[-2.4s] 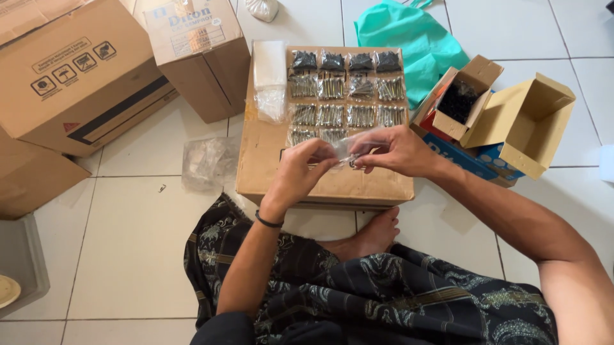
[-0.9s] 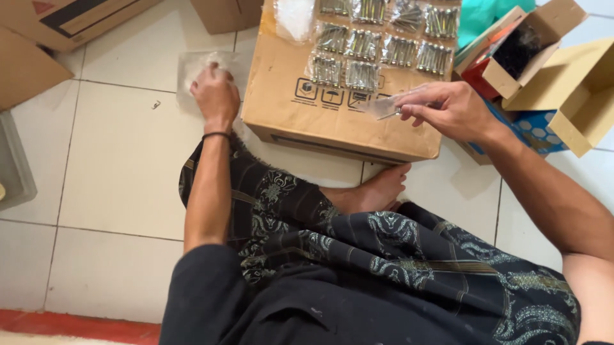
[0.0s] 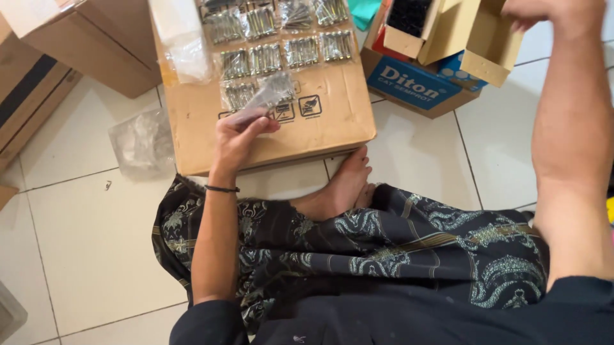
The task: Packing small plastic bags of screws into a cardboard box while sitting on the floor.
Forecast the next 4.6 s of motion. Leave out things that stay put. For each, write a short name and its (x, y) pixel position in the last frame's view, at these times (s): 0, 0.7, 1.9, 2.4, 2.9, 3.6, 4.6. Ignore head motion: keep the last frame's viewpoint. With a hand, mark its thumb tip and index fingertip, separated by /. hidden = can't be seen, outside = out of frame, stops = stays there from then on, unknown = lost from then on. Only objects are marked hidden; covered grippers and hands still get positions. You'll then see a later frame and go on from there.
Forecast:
small clear plastic bag of screws: (266, 98) (263, 97) (263, 92) (276, 90) (272, 92) (266, 97) (266, 97)
long metal screw: hidden hidden hidden (312, 40) (286, 73) (275, 98) hidden
left hand: (268, 119)/(270, 115) (262, 114)/(265, 107) (265, 115)/(270, 107) (269, 114)/(272, 108) (270, 116)/(275, 110) (271, 118)/(276, 110) (262, 106)/(272, 99)

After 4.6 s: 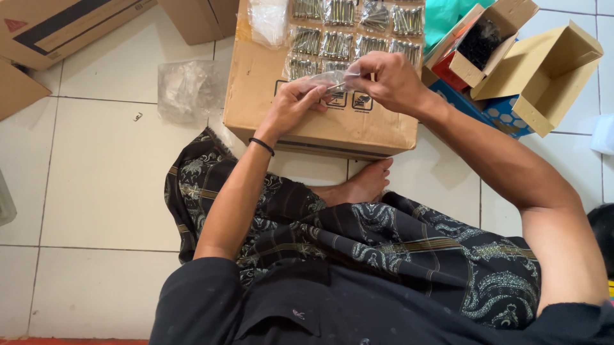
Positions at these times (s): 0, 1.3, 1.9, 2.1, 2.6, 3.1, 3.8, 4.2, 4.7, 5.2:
left hand: (325, 90)/(334, 87) (327, 97)/(328, 92) (326, 96)/(326, 92) (325, 93)/(326, 89) (334, 110)/(336, 93) (332, 97)/(330, 89) (317, 87)/(322, 89) (316, 87)/(323, 90) (316, 87)/(321, 89) (321, 85)/(328, 88)
right hand: (345, 84)/(348, 81) (346, 90)/(341, 83) (351, 92)/(339, 92) (353, 83)/(339, 82) (346, 90)/(343, 87) (524, 42)/(520, 40) (541, 102)/(536, 102) (537, 103)/(534, 98) (537, 100)/(532, 95) (601, 53)/(578, 45)

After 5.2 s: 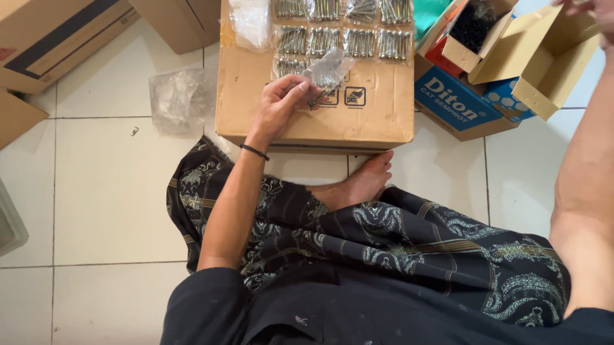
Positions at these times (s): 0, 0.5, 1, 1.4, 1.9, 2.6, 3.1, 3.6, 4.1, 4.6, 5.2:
small clear plastic bag of screws: (323, 75) (330, 72) (323, 80) (317, 85) (318, 88) (316, 90) (319, 89) (317, 91) (319, 90) (319, 90) (313, 86)
long metal screw: hidden (355, 50) (329, 78) hidden hidden hidden hidden hidden hidden hidden hidden
left hand: (312, 85)/(319, 87) (311, 85)/(317, 88) (310, 86)/(320, 84) (308, 83)/(317, 82) (307, 83)/(316, 80) (307, 85)/(315, 80) (309, 85)/(316, 82) (308, 83)/(317, 83) (307, 85)/(315, 79) (306, 83)/(314, 78) (298, 77)/(305, 76)
right hand: (605, 23)/(580, 16) (363, 42)/(375, 29) (331, 68)/(341, 62) (328, 79)/(332, 74) (332, 88)/(332, 81) (326, 93)/(329, 83) (327, 85)/(330, 81) (328, 97)/(331, 88) (338, 83)/(337, 77) (328, 93)/(329, 85) (330, 82)/(330, 77)

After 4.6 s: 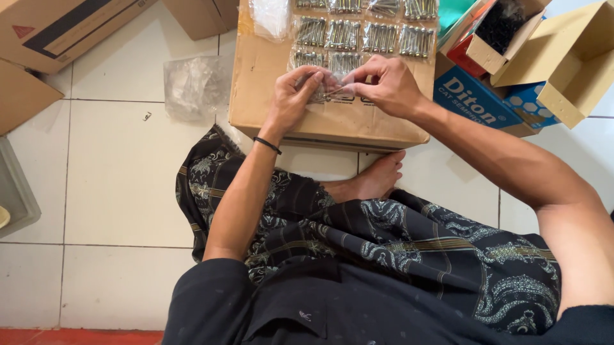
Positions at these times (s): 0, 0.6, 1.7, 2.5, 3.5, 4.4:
small clear plastic bag of screws: (335, 86) (328, 81) (320, 76) (324, 77) (322, 82) (344, 72)
left hand: (322, 78)/(330, 73) (314, 71)/(321, 71) (331, 92)/(324, 54) (315, 72)/(321, 57) (313, 71)/(320, 57) (334, 96)/(332, 75)
right hand: (343, 89)/(345, 81) (346, 78)/(347, 73) (335, 82)/(338, 77) (341, 80)/(342, 75) (341, 89)/(339, 85) (367, 73)/(368, 66)

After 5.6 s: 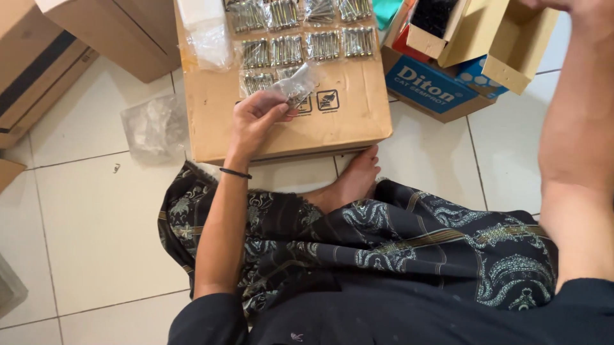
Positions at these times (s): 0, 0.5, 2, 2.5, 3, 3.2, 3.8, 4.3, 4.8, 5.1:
small clear plastic bag of screws: (294, 87) (287, 86) (285, 94) (283, 103) (284, 92) (284, 91) (284, 94) (286, 80) stops
left hand: (288, 107)/(288, 99) (281, 107)/(280, 99) (276, 102)/(285, 98) (282, 106)/(283, 100) (282, 106)/(279, 102) (283, 109)/(281, 93) stops

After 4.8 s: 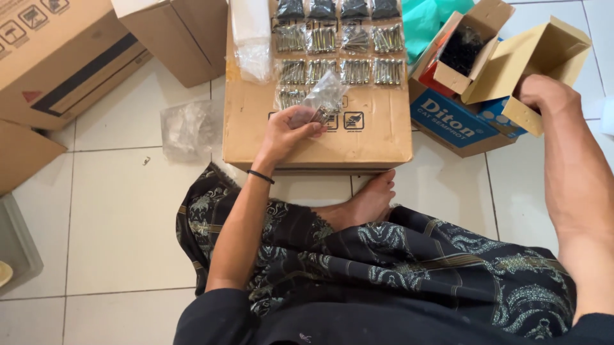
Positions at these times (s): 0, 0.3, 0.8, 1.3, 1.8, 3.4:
small clear plastic bag of screws: (322, 98) (323, 100) (325, 102) (331, 103) (325, 113) (325, 103)
long metal screw: hidden hidden (521, 23) (340, 93) hidden hidden
right hand: (519, 104)/(520, 106) (511, 97)/(507, 90) (531, 17)/(536, 18) (353, 84)/(353, 79) (331, 106)/(333, 102) unknown

